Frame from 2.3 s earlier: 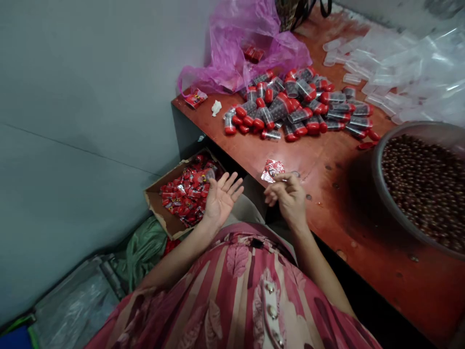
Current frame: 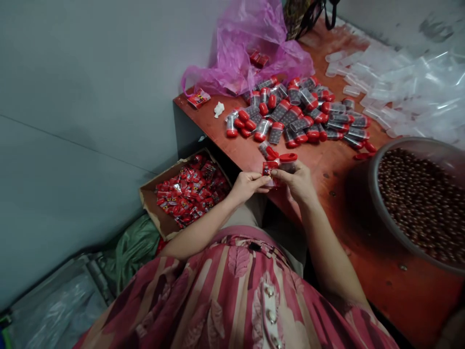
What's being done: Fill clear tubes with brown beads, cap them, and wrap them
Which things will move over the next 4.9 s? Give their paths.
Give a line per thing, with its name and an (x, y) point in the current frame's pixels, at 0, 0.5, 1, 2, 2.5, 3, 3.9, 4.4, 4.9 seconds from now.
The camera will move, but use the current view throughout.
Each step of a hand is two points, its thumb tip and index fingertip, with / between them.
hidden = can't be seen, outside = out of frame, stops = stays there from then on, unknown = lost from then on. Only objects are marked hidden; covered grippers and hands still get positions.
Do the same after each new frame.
red printed wrapper sleeve: (270, 174) (271, 172) (276, 167) (274, 170) (267, 164) (270, 170) (280, 167) (278, 167) (297, 171)
red-capped tube of beads: (288, 163) (296, 175) (289, 178) (290, 185) (296, 183) (284, 188) (287, 186) (284, 185) (288, 191)
left hand: (273, 178)/(270, 184) (267, 165)/(262, 171) (276, 173)/(274, 178) (271, 173)/(272, 176) (269, 166)/(268, 171) (273, 171)/(271, 177) (284, 180)/(285, 179) (280, 175)/(278, 175) (295, 175)/(290, 183)
right hand: (272, 170)/(279, 166) (290, 178)/(287, 181) (280, 184)/(280, 181) (299, 174)/(288, 180) (297, 184)/(292, 181) (282, 191)/(279, 187) (282, 189)/(281, 187) (284, 189)/(281, 186) (295, 186)/(278, 186)

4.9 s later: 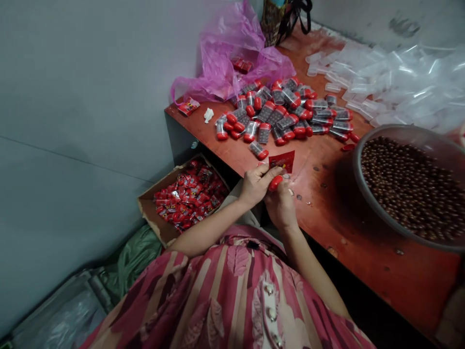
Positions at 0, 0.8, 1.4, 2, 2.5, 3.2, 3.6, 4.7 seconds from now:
red printed wrapper sleeve: (281, 164) (257, 152) (271, 172) (260, 182) (253, 172) (262, 165) (263, 165) (251, 166)
red-capped tube of beads: (276, 184) (264, 181) (282, 178) (297, 175) (283, 186) (271, 183) (268, 182) (255, 177)
left hand: (281, 168)/(278, 177) (260, 157)/(265, 162) (273, 179)/(272, 185) (263, 181)/(256, 187) (252, 165)/(252, 169) (264, 165)/(263, 171) (270, 174)/(269, 180) (260, 175)/(259, 177)
right hand: (281, 179)/(266, 181) (268, 172)/(260, 175) (279, 165)/(280, 159) (296, 178)/(293, 172) (291, 189)/(283, 187) (275, 190)/(273, 183) (274, 189)/(274, 185) (265, 191)/(266, 182)

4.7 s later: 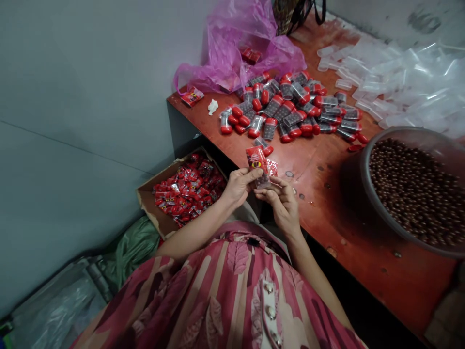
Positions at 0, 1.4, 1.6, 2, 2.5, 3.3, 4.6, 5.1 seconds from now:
red printed wrapper sleeve: hidden (268, 169) (254, 172) (238, 171) (246, 163) (265, 163) (205, 160) hidden
red-capped tube of beads: (263, 146) (263, 146) (263, 146) (263, 147) (265, 159) (270, 182) (211, 161) hidden
left hand: (265, 173)/(263, 175) (266, 173)/(265, 164) (257, 172)/(256, 179) (243, 167)/(242, 173) (246, 158)/(246, 162) (271, 172)/(269, 174) (221, 169)/(233, 169) (268, 168)/(269, 163)
right hand: (269, 189)/(271, 179) (272, 168)/(275, 161) (262, 164)/(260, 162) (265, 145)/(256, 143) unknown

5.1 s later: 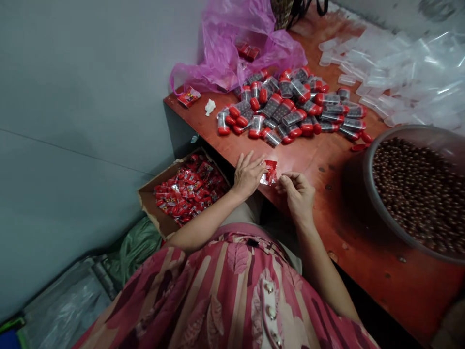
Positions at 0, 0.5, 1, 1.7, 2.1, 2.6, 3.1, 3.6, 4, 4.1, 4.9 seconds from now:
red printed wrapper sleeve: (269, 173) (267, 170) (242, 167) (238, 160) (246, 162) (253, 162) (252, 162) (260, 168) (245, 174) (238, 175) (245, 177)
red-capped tube of beads: (271, 137) (271, 137) (266, 137) (249, 174) (263, 178) (262, 178) (259, 180) (262, 184) (255, 182) (249, 182) (247, 188)
left hand: (266, 170)/(268, 165) (264, 171)/(264, 165) (244, 165)/(244, 169) (238, 155)/(239, 161) (248, 157)/(249, 162) (263, 169)/(262, 171) (264, 172)/(264, 177) (267, 179)/(270, 183) (261, 183)/(265, 186) (258, 186)/(261, 188) (255, 186)/(257, 188)
right hand: (283, 175)/(282, 175) (270, 166)/(277, 160) (270, 147)/(275, 140) (255, 185)/(254, 184) (265, 187)/(262, 186) (264, 188)/(263, 184) (262, 189)/(260, 188) (264, 190)/(263, 187) (265, 191)/(269, 187) (263, 189)/(268, 186) (257, 196)/(267, 196)

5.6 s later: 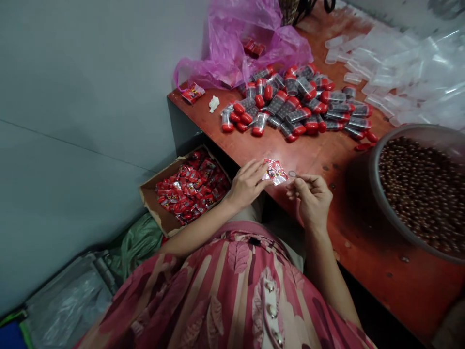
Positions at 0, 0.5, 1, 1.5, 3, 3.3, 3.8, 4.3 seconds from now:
red printed wrapper sleeve: (275, 172) (280, 169) (264, 167) (252, 162) (264, 162) (266, 161) (270, 158) (273, 164)
red-capped tube of beads: hidden hidden hidden (292, 127) (276, 176) stops
left hand: (273, 183)/(272, 169) (279, 174)/(283, 168) (265, 167)/(264, 173) (252, 161)/(252, 166) (268, 158)/(266, 164) (275, 165)/(274, 169) (278, 170)/(281, 171) (278, 174)/(278, 179)
right hand: (297, 180)/(299, 179) (288, 168)/(292, 163) (294, 143)/(287, 140) (290, 129)/(284, 122) (274, 182)/(280, 183) (275, 184)/(281, 183) stops

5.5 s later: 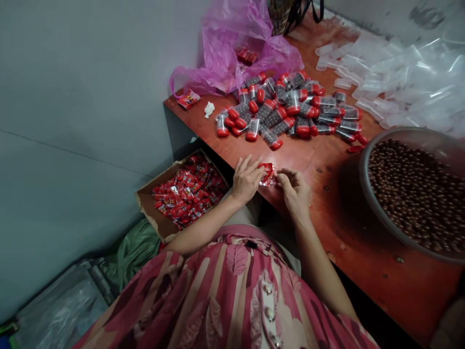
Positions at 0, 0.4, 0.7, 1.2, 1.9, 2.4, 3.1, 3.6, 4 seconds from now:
red printed wrapper sleeve: (267, 174) (260, 171) (248, 170) (237, 163) (258, 163) (267, 162) (222, 169) hidden hidden
red-capped tube of beads: (271, 138) (271, 138) (270, 134) (290, 141) (266, 182) (268, 184) (230, 170) hidden hidden
left hand: (265, 173)/(267, 169) (260, 173)/(260, 176) (251, 170)/(247, 178) (236, 156)/(236, 161) (261, 161)/(258, 171) (271, 173)/(268, 181) (235, 179)/(242, 177) (267, 174)/(271, 170) (268, 174)/(270, 167)
right hand: (279, 174)/(281, 171) (266, 165)/(265, 162) (275, 142)/(262, 136) (283, 154)/(278, 148) (273, 189)/(265, 184) (274, 186)/(267, 184) (264, 178)/(265, 178) (286, 178)/(283, 183) (275, 168)/(280, 162)

